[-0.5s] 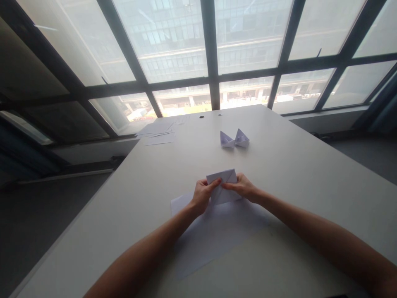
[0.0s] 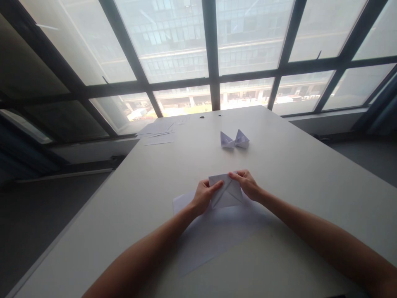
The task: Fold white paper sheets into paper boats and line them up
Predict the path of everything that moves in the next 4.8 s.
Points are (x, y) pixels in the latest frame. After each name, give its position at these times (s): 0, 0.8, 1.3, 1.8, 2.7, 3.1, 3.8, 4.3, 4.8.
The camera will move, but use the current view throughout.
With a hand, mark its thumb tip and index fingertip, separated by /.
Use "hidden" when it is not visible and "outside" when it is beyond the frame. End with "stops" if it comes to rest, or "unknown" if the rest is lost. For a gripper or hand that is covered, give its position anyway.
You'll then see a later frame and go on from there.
white paper folded into a boat: (225, 190) (222, 184) (222, 184) (222, 185) (227, 177) (224, 172) (223, 176) (224, 178) (224, 179)
left hand: (223, 182)/(225, 184) (208, 173)/(214, 184) (213, 175)/(208, 169) (214, 175)/(215, 174) (229, 191)/(225, 172) (219, 180)/(224, 176) (216, 179)/(220, 181) (217, 179)/(220, 185) (213, 182)/(218, 174)
right hand: (230, 173)/(231, 183) (224, 185)/(225, 189) (223, 187)/(221, 188) (223, 191)/(221, 190) (227, 177)/(230, 182) (241, 163)/(235, 172) (231, 176)/(228, 180) (232, 178)/(232, 186) (237, 180)/(233, 182)

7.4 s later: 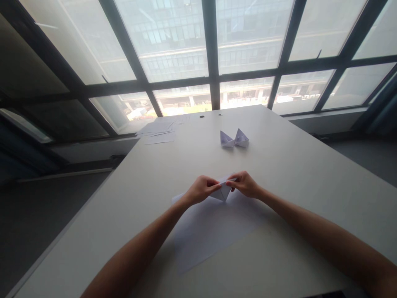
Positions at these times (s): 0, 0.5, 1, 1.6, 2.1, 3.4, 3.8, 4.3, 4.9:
white paper folded into a boat: (223, 190) (223, 189) (223, 191) (224, 189) (233, 178) (227, 175) (228, 181) (227, 167) (227, 168)
left hand: (223, 185)/(220, 193) (224, 182)/(222, 188) (226, 184)/(222, 193) (227, 180)/(224, 190) (224, 181)/(226, 194) (215, 173)/(217, 175) (228, 177)/(223, 187) (227, 167)/(227, 169) (230, 172)/(229, 170)
right hand: (226, 184)/(225, 185) (227, 173)/(229, 184) (227, 176)/(225, 186) (225, 178)/(228, 184) (235, 166)/(240, 174) (235, 166)/(234, 171) (227, 171)/(227, 175) (230, 169)/(233, 175) (232, 171)/(233, 177)

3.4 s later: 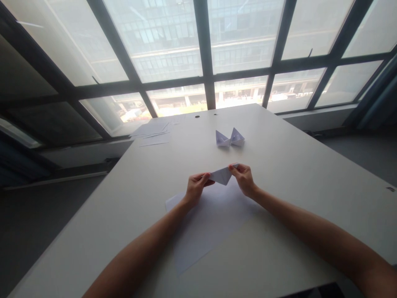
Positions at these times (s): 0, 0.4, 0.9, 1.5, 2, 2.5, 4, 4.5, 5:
white paper folded into a boat: (223, 175) (223, 181) (222, 167) (222, 168) (227, 171) (224, 167) (220, 188) (227, 176) (224, 182)
left hand: (210, 174)/(213, 175) (223, 177)/(218, 187) (222, 167)/(222, 169) (225, 172)/(224, 170) (231, 176)/(231, 180) (225, 181)/(228, 184) (213, 166)/(221, 171) (223, 175)/(231, 171) (227, 180)/(229, 181)
right hand: (230, 166)/(229, 171) (222, 171)/(223, 175) (225, 169)/(228, 175) (227, 170)/(228, 177) (233, 169)/(237, 177) (230, 171)/(233, 179) (228, 183)/(232, 192) (233, 172)/(235, 181) (230, 174)/(229, 180)

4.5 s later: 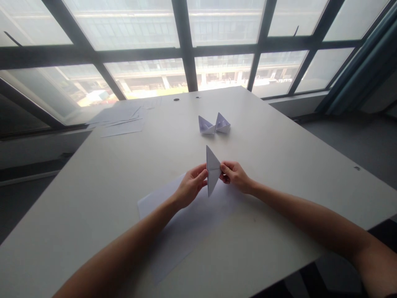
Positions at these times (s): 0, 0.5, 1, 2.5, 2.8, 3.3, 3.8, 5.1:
left hand: (208, 170)/(217, 164) (213, 175)/(215, 174) (211, 173)/(213, 167) (214, 177)/(210, 167) (213, 177)/(211, 175) (214, 177)/(213, 173) (213, 174)/(213, 172) (216, 179)/(216, 178)
right hand: (220, 165)/(222, 175) (217, 166)/(216, 173) (214, 176)/(218, 173) (214, 175)/(218, 175) (214, 177)/(215, 179) (215, 175)/(217, 171) (216, 169)/(213, 169) (219, 168)/(217, 175)

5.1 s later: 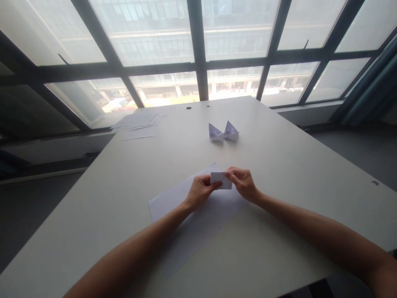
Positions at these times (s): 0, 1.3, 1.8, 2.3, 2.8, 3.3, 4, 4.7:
white paper folded into a boat: (221, 180) (220, 185) (219, 179) (219, 165) (218, 165) (215, 173) (216, 174) (219, 178)
left hand: (224, 183)/(223, 182) (221, 182)/(221, 184) (211, 173)/(213, 172) (197, 164)/(198, 166) (208, 173)/(204, 161) (214, 185)/(218, 187) (214, 185)/(220, 186) (222, 189)/(222, 191)
right hand: (227, 173)/(225, 180) (224, 182)/(220, 184) (231, 171)/(227, 170) (240, 159)/(238, 159) (234, 164)/(233, 164) (230, 167)/(228, 167) (226, 172)/(221, 172) (226, 182)/(224, 187)

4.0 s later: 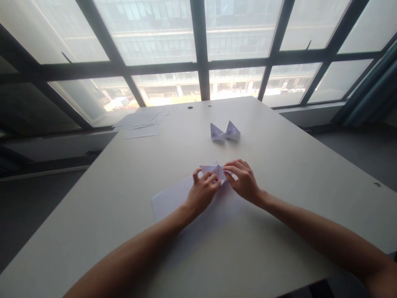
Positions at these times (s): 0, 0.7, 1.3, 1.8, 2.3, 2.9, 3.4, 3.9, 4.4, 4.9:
white paper folded into a boat: (217, 174) (221, 177) (221, 182) (222, 183) (220, 180) (222, 178) (218, 175) stops
left hand: (215, 184)/(221, 186) (223, 189)/(223, 191) (221, 183)/(217, 189) (220, 185)/(217, 190) (219, 189)/(221, 187) (210, 183)/(212, 185) (202, 178)/(204, 180) (215, 188)/(222, 186) (206, 181)/(213, 183) (207, 180)/(217, 183)
right hand: (227, 172)/(223, 172) (227, 182)/(225, 186) (226, 185)/(224, 188) (227, 184)/(221, 187) (224, 181)/(222, 184) (234, 184)/(235, 183) (235, 180)/(234, 181) (231, 182)/(229, 186) (232, 178)/(226, 171) (228, 180)/(223, 185)

